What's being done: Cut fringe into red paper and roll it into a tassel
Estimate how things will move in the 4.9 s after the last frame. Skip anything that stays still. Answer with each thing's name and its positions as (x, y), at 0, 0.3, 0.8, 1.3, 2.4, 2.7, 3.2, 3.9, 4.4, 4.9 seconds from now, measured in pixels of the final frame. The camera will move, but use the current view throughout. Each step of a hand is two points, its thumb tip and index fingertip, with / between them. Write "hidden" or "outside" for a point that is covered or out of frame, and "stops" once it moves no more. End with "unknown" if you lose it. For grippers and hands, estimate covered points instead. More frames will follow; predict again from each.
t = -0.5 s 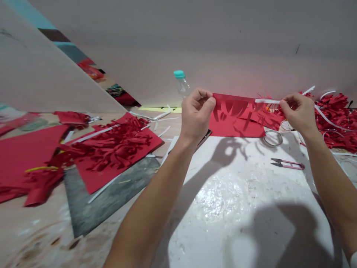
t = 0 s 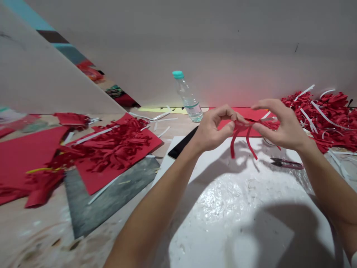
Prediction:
fringed red paper strip: (245, 127) (245, 125) (245, 115) (250, 116) (253, 125) (254, 127) stops
left hand: (239, 124)/(233, 124) (235, 119)/(230, 119) (234, 110)/(230, 112) (240, 115)/(243, 115) (249, 125)/(248, 125) (248, 126)/(249, 128) (246, 125)/(250, 127) (248, 128)/(251, 130) (244, 127)/(246, 130) (241, 126)/(246, 130)
right hand: (254, 126)/(251, 112) (251, 130)/(251, 129) (256, 123)/(255, 124) (255, 122)/(256, 124) (254, 129)/(259, 132) (254, 131)/(257, 134) (255, 132)/(259, 135) (255, 132)/(260, 135) (256, 132)/(261, 135) (257, 131)/(263, 134)

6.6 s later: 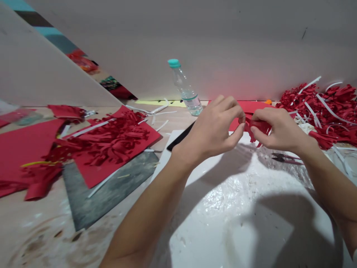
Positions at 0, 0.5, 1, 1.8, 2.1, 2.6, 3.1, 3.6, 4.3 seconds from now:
fringed red paper strip: (251, 125) (248, 124) (246, 126) (246, 124) (249, 123) (253, 122) (253, 120) stops
left hand: (241, 124)/(243, 125) (238, 122)/(240, 123) (239, 124)/(240, 124) (240, 124)/(242, 123) (242, 124)/(247, 122) (253, 125)/(254, 114) (256, 126)/(253, 115) (249, 117)/(245, 107) (251, 121)/(248, 114)
right hand: (256, 130)/(257, 131) (253, 127)/(251, 126) (250, 129)/(248, 129) (251, 128)/(249, 130) (252, 126)/(251, 127) (255, 122)/(256, 125) (255, 126)/(253, 126) (255, 123)/(252, 121) (260, 121)/(255, 120)

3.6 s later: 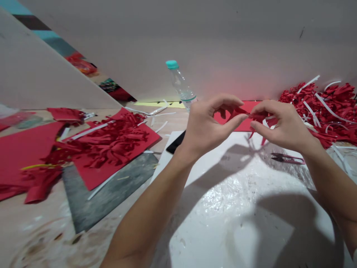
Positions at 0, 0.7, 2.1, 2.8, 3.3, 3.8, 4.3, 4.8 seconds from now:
fringed red paper strip: (252, 118) (252, 118) (248, 118) (248, 120) (230, 105) (245, 118) stops
white tape backing strip: hidden hidden hidden (250, 114) (267, 97) hidden hidden hidden
left hand: (247, 117)/(242, 107) (249, 122)/(246, 115) (258, 131)/(248, 116) (244, 119)/(241, 114) (222, 103)/(223, 95) (241, 119)/(240, 108) (242, 117)/(242, 115) (241, 114)/(244, 115)
right hand: (253, 124)/(250, 121) (258, 121)/(253, 121) (256, 126)/(245, 123) (255, 117)/(255, 119) (278, 99)/(279, 100) (245, 122)/(242, 115) (249, 120)/(248, 120) (247, 120)/(245, 118)

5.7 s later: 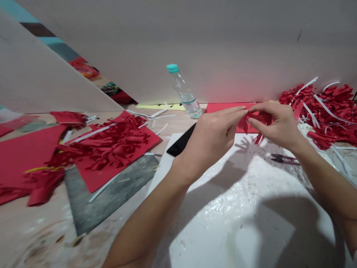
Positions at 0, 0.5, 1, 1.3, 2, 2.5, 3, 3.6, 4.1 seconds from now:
left hand: (237, 119)/(255, 117) (243, 119)/(250, 118) (237, 121)/(251, 118) (242, 121)/(250, 118) (246, 122)/(249, 107) (248, 125)/(245, 113) (244, 119)/(247, 110) (244, 117)/(248, 116) (243, 115)/(248, 115)
right hand: (249, 119)/(246, 115) (248, 121)/(248, 118) (251, 119)/(250, 118) (250, 120)/(250, 118) (254, 117)/(252, 119) (253, 123)/(251, 123) (253, 122)/(248, 117) stops

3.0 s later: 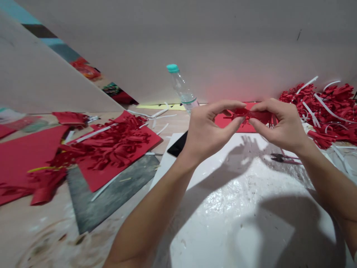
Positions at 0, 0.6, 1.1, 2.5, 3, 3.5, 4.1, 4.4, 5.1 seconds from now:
fringed red paper strip: (247, 117) (250, 114) (249, 114) (248, 114) (247, 114) (251, 120) (250, 124) (249, 124) (248, 126)
left hand: (243, 118)/(246, 109) (243, 116)/(247, 115) (242, 114)/(247, 114) (240, 115)/(247, 112) (246, 117)/(249, 100) (245, 117)/(244, 113) (254, 126)/(245, 117) (255, 130)/(244, 117) (245, 124)/(244, 126)
right hand: (252, 121)/(248, 117) (250, 119)/(248, 117) (249, 120)/(246, 116) (246, 123)/(246, 120) (252, 118)/(250, 115) (250, 126)/(247, 120) (250, 123)/(252, 125) (252, 123)/(250, 124) (254, 126)/(251, 128)

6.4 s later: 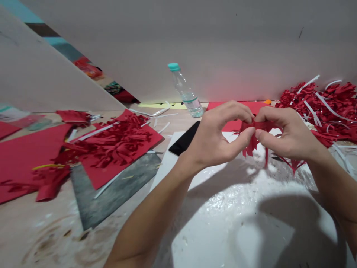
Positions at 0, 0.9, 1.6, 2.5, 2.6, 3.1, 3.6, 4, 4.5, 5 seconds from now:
fringed red paper strip: (254, 134) (254, 142) (253, 143) (254, 146) (254, 146) (253, 147) (253, 147) stops
left hand: (254, 130)/(253, 132) (261, 139)/(245, 139) (258, 140)/(244, 141) (256, 145)/(242, 145) (257, 147)/(242, 145) (256, 149)/(242, 147) (254, 151)/(239, 145) (252, 150)/(237, 144) (248, 154)/(235, 146) (246, 156)/(233, 147)
right hand: (258, 134)/(260, 140) (256, 142)/(264, 149) (256, 143)/(264, 150) (257, 145)/(264, 151) (257, 146)/(264, 151) (256, 147)/(267, 152) (256, 147)/(267, 152) (256, 147)/(267, 151) (257, 149)/(264, 152) (257, 149)/(264, 151)

